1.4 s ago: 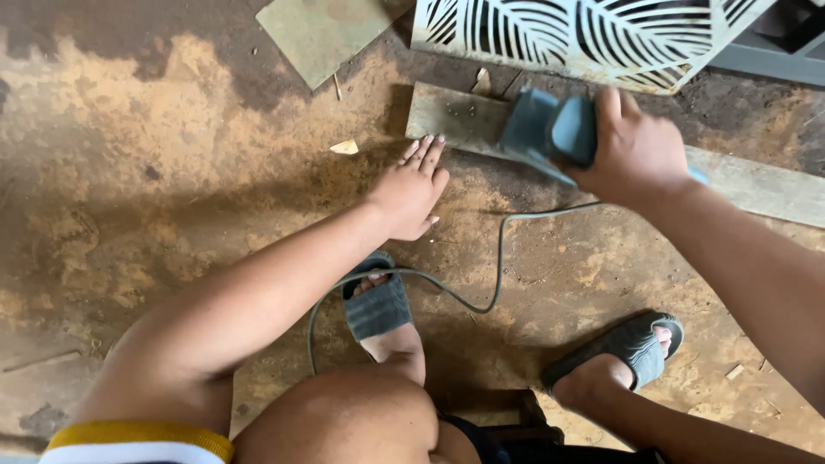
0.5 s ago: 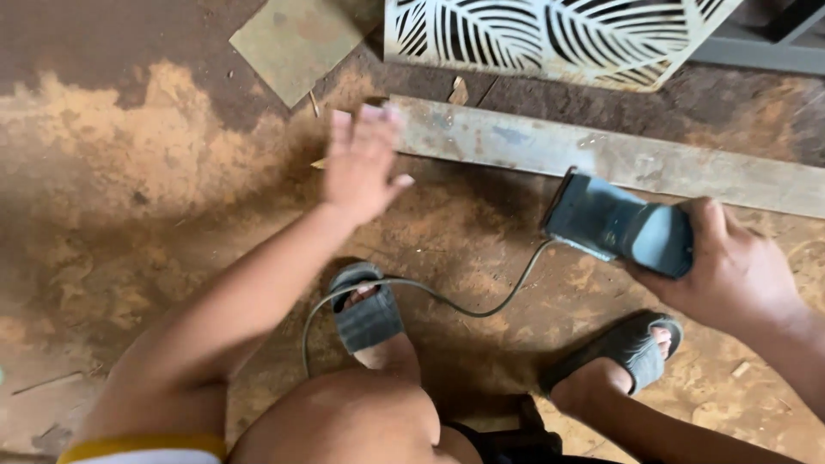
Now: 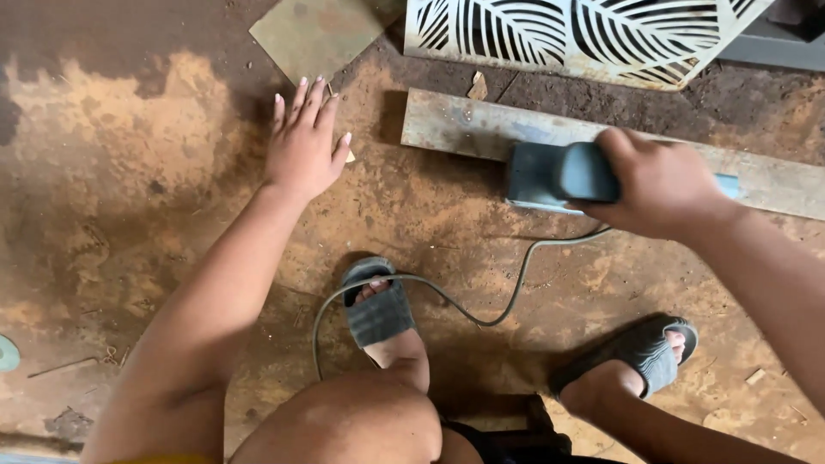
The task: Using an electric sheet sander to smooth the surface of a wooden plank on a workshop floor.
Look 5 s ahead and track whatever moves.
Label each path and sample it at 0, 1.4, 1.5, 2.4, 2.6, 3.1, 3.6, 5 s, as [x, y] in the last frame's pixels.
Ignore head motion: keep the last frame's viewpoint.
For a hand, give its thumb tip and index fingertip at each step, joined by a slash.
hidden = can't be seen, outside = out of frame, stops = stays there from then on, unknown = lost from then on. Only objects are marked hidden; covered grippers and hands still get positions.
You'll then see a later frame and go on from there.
blue electric sheet sander: [596, 178] [517, 184] [511, 186] [465, 187] [450, 187] [466, 186] [483, 180] [472, 177]
left hand: [349, 134]/[335, 93] [352, 140]/[418, 120] [355, 135]/[419, 117] [354, 119]/[419, 115] [349, 121]/[418, 113] [354, 119]/[422, 109] [365, 126]/[420, 112] [360, 130]/[418, 113]
right hand: [582, 207]/[601, 161] [494, 217]/[519, 165] [486, 216]/[509, 164] [440, 217]/[459, 173] [425, 220]/[444, 171] [439, 218]/[459, 161] [461, 208]/[481, 158] [449, 207]/[469, 154]

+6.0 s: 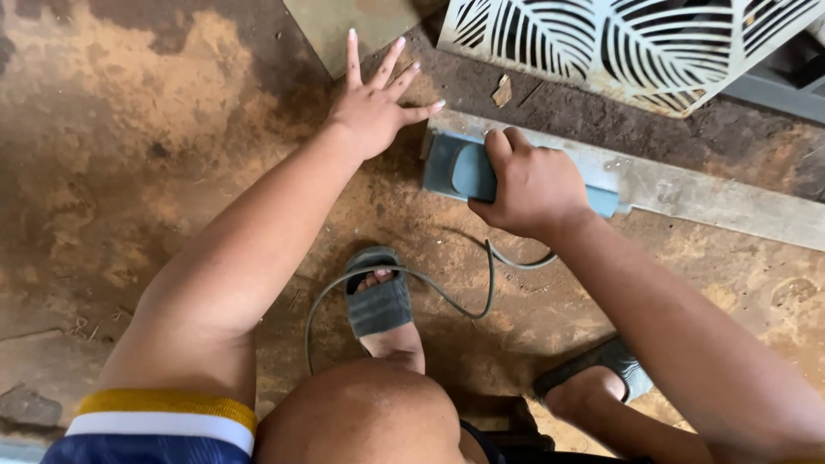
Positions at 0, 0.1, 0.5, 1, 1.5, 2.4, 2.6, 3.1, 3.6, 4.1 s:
blue electric sheet sander: [498, 175] [495, 168] [488, 178] [496, 177] [503, 172] [511, 181] [514, 169] [512, 168] [495, 176] [492, 165]
left hand: [379, 114]/[439, 108] [377, 115]/[439, 108] [369, 117]/[437, 109] [375, 121]/[435, 110] [371, 118]/[438, 108] [363, 120]/[437, 107] [367, 123]/[441, 105] [414, 159]/[438, 105] [397, 148]/[436, 97] [415, 142]/[435, 97]
right hand: [472, 202]/[496, 152] [468, 195]/[495, 147] [462, 210]/[481, 155] [466, 206]/[490, 155] [471, 195]/[498, 151] [481, 211]/[507, 163] [484, 188]/[513, 151] [483, 196]/[512, 148] [470, 206]/[489, 152] [466, 193]/[486, 145]

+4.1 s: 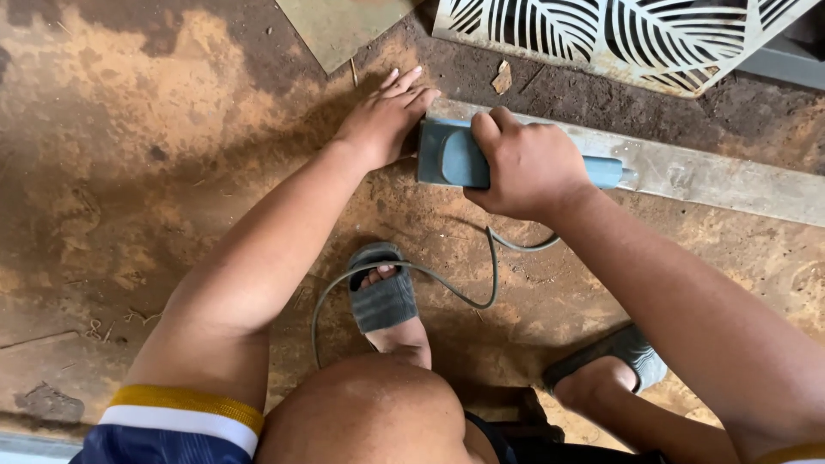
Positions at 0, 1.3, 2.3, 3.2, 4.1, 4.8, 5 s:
blue electric sheet sander: [494, 157] [615, 153] [548, 137] [569, 125] [536, 135] [541, 138] [542, 123]
long gray wooden plank: [641, 166] [667, 170] [665, 165] [669, 170] stops
left hand: [414, 135]/[434, 88] [436, 163]/[451, 91] [430, 164]/[447, 96] [432, 166]/[447, 96] [432, 167]/[444, 79] stops
right hand: [467, 188]/[487, 137] [600, 155]/[661, 146] [515, 158]/[543, 113] [543, 145]/[568, 101] [502, 154]/[530, 112] [514, 157]/[538, 121] [518, 138]/[540, 105]

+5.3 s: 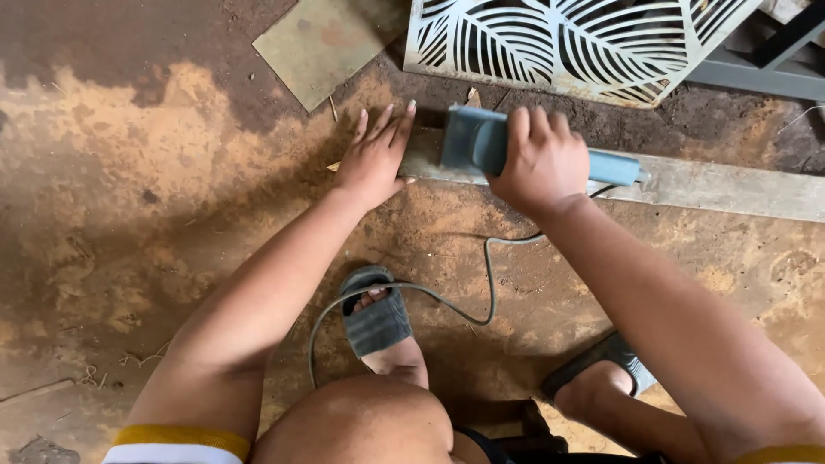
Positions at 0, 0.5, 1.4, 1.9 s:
right hand: [497, 173]/[518, 132] [492, 171]/[519, 126] [484, 184]/[508, 136] [492, 166]/[517, 117]

